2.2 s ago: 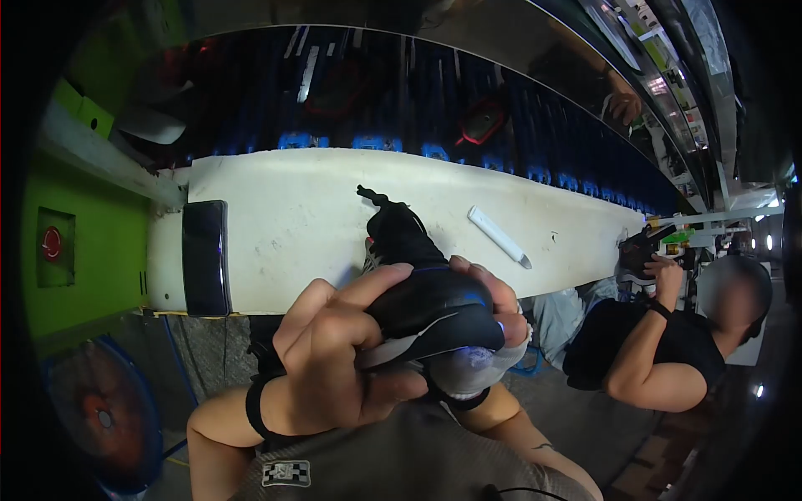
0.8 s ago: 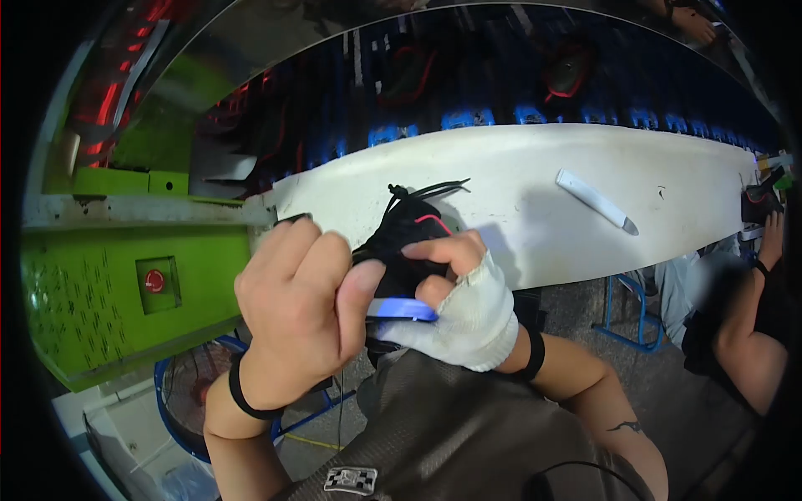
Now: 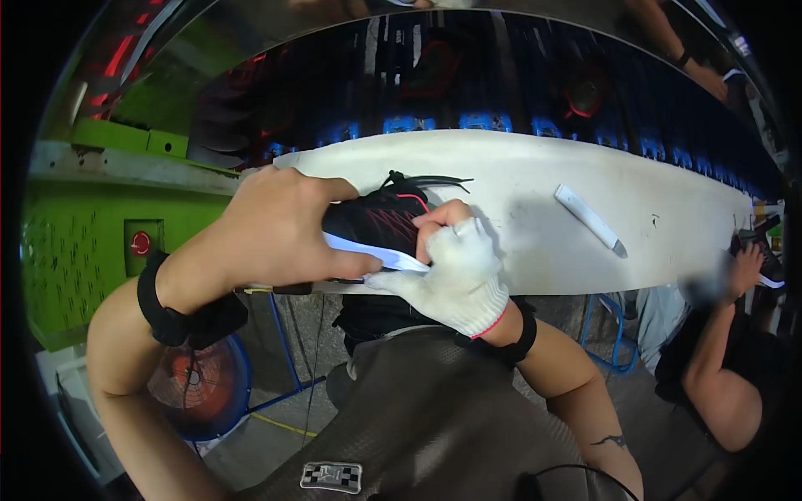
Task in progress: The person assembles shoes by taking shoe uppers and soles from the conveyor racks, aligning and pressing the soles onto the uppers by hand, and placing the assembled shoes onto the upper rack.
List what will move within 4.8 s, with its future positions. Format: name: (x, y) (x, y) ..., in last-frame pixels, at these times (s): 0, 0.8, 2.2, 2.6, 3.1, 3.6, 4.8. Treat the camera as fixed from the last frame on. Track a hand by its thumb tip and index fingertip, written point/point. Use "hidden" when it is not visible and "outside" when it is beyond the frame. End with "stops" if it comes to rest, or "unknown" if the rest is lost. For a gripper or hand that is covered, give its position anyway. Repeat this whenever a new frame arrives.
black shoe upper with red trim: (373, 225) (511, 230) (340, 252) (391, 262) (331, 330) (426, 242) hidden
white and black shoe sole: (373, 257) (521, 270) (403, 237) (442, 258) (365, 359) (425, 278) hidden
left hand: (360, 272)/(339, 196) (497, 285)/(470, 245) (336, 274)/(331, 185) (402, 285)/(401, 185) (328, 353)/(344, 293) (398, 292)/(400, 207) (345, 168)/(324, 134)
right hand: (382, 280)/(429, 256) (532, 287)/(584, 208) (445, 214)/(404, 131) (438, 244)/(429, 131) (426, 376)/(402, 256) (463, 294)/(483, 236) unknown

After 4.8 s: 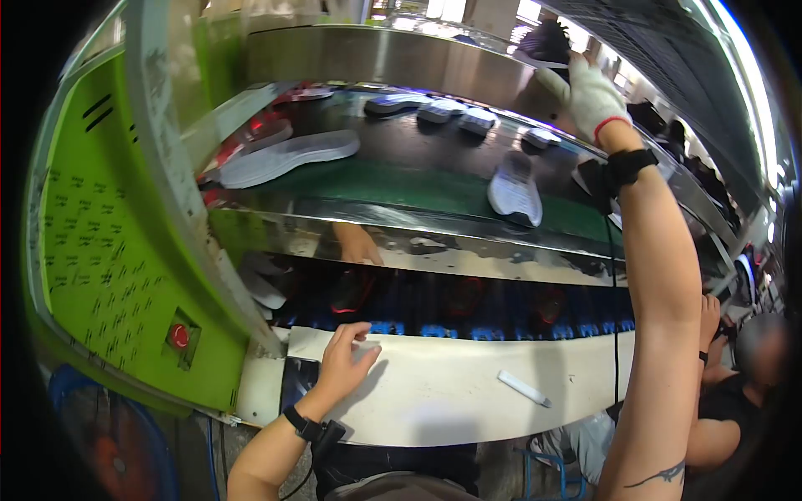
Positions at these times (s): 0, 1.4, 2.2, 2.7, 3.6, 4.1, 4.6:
black shoe upper with red trim: hidden hidden (309, 298) (316, 306) (396, 408) stops
white and black shoe sole: (288, 157) (409, 174) (427, 176) (429, 173) (426, 173) (422, 203) (466, 225)
white and black shoe sole: (257, 142) (257, 142) (257, 142) (257, 142) (257, 142) (328, 169) (373, 262)
left hand: (377, 349)/(368, 325) (322, 287)/(299, 252) (328, 291)/(310, 253) (336, 284)/(323, 250) (327, 174)/(313, 155) (315, 173)/(303, 155) (376, 259)/(374, 225)
right hand: (549, 62)/(576, 45) (388, 202)/(411, 180) (395, 196)/(416, 186) (394, 195)/(415, 185) (407, 202)/(428, 170) (413, 203)/(430, 189) (364, 275)/(375, 214)

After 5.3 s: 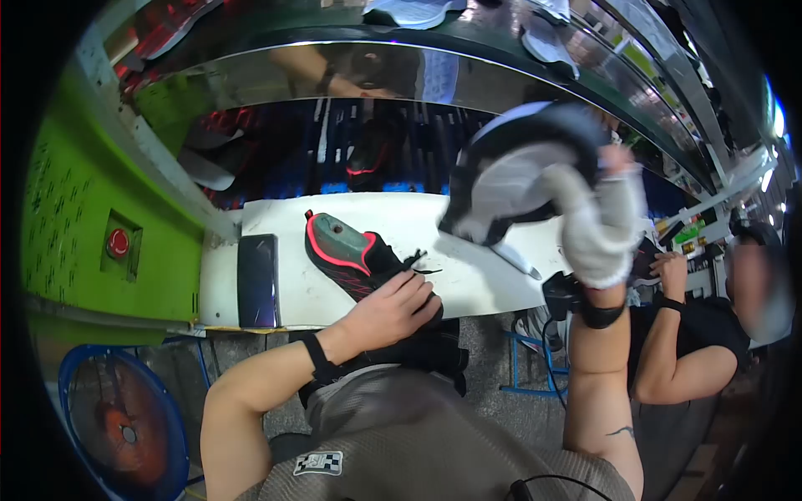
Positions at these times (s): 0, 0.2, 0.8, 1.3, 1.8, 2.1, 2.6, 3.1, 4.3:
black shoe upper with red trim: (366, 266) (372, 218) (414, 271) (444, 269) (434, 265) (409, 251) (377, 268) (347, 276) (467, 223)
white and black shoe sole: (516, 173) (511, 235) (491, 301) (461, 319) (459, 335) (417, 313) (365, 305) (343, 305) (481, 258)
left hand: (414, 315)/(435, 295) (416, 256)/(424, 222) (413, 293)/(399, 239) (455, 326)/(406, 293) (453, 341)/(405, 305) (434, 312)/(394, 250) (362, 239)/(338, 248) (342, 304)/(313, 260) (466, 282)/(451, 255)
right hand: (546, 169)/(556, 153) (542, 209)/(542, 196) (545, 257)/(510, 259) (454, 312)/(486, 301) (445, 324)/(484, 302) (407, 323)/(448, 300) (371, 325)/(399, 303) (360, 313)/(375, 291) (487, 267)/(514, 207)

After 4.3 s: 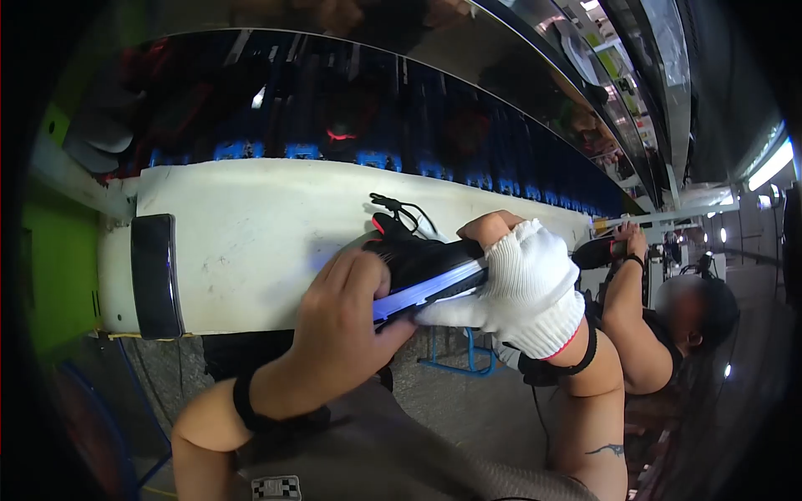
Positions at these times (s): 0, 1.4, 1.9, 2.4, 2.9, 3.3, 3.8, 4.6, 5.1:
black shoe upper with red trim: (420, 261) (265, 294) (237, 291) (383, 298) (388, 360) (403, 320) (400, 324) (282, 367) (263, 296)
white and black shoe sole: (426, 291) (336, 284) (321, 271) (429, 269) (445, 342) (453, 309) (449, 306) (345, 364) (275, 340)
left hand: (401, 313)/(387, 286) (250, 344)/(257, 231) (236, 328)/(227, 216) (349, 339)/(372, 229) (348, 392)/(368, 309) (368, 354)/(366, 278) (364, 354)/(364, 284) (296, 385)/(302, 294) (217, 329)/(232, 296)
right hand: (433, 302)/(483, 231) (314, 300)/(317, 193) (400, 247)/(334, 159) (425, 287)/(390, 199) (405, 378)/(406, 329) (468, 332)/(457, 313) (417, 330)/(450, 323) (305, 397)/(310, 359) (324, 347)/(327, 276)

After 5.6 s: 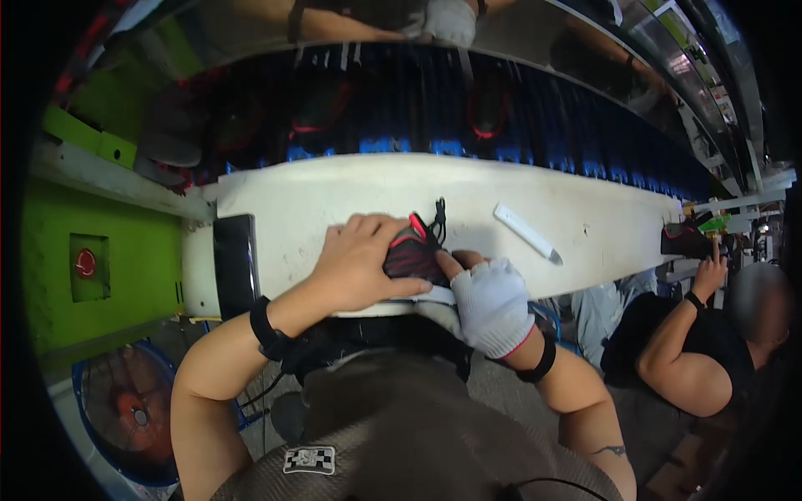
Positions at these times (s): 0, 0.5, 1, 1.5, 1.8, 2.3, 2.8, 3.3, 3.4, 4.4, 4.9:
black shoe upper with red trim: (411, 254) (441, 235) hidden hidden hidden hidden hidden hidden hidden hidden hidden
white and black shoe sole: (420, 297) (451, 280) hidden hidden hidden hidden hidden hidden hidden hidden hidden
white and black shoe sole: hidden outside outside outside outside outside hidden (525, 200) (519, 202) (443, 355) (410, 347)
black shoe upper with red trim: (238, 123) (238, 123) (238, 123) (238, 123) (238, 123) (236, 107) (311, 259) (329, 222) (346, 234) (424, 291) (409, 286)
left hand: (419, 288)/(401, 218) (358, 172)/(379, 182) (367, 261)/(356, 239) (361, 258)/(350, 239) (293, 128)/(277, 99) (273, 106)/(242, 82) (351, 326)/(387, 308) (417, 299)/(418, 255) (326, 236)/(304, 166) (445, 396)/(371, 354) (388, 363)/(337, 333)
right hand: (423, 304)/(447, 250) (514, 284)/(567, 239) unknown

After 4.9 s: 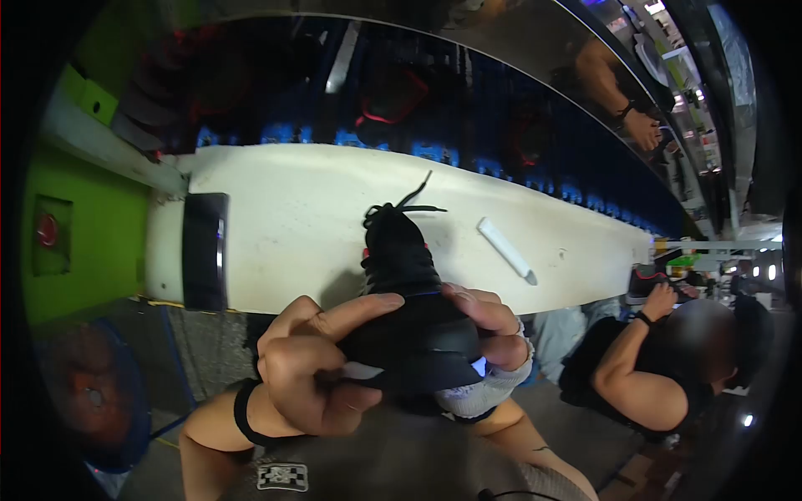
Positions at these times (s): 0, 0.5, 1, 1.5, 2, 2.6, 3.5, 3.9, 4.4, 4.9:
white and black shoe sole: (420, 372) (330, 339) (305, 315) (304, 309) (419, 321) (530, 296) (484, 307) (478, 309) (443, 291) (393, 295)
black shoe upper with red trim: (407, 301) (349, 273) (301, 270) (312, 266) (411, 267) (489, 252) (465, 264) (481, 271) (430, 251) (315, 304)
left hand: (395, 388)/(335, 351) (306, 242)/(305, 269) (268, 307)/(262, 234) (303, 305)/(259, 240) (365, 197)/(372, 253) (484, 319)/(473, 303) (467, 307)/(449, 236) (476, 309)/(485, 228) (398, 300)/(420, 230) (334, 364)/(338, 246)
right hand: (403, 358)/(466, 342) (336, 355)/(383, 335) (343, 324)/(369, 312) (335, 320)/(351, 302) (421, 328)/(479, 280) (514, 326)/(560, 226) (509, 323)/(537, 263) (497, 309)/(523, 246) (491, 295)/(523, 266) (378, 334)/(386, 212)

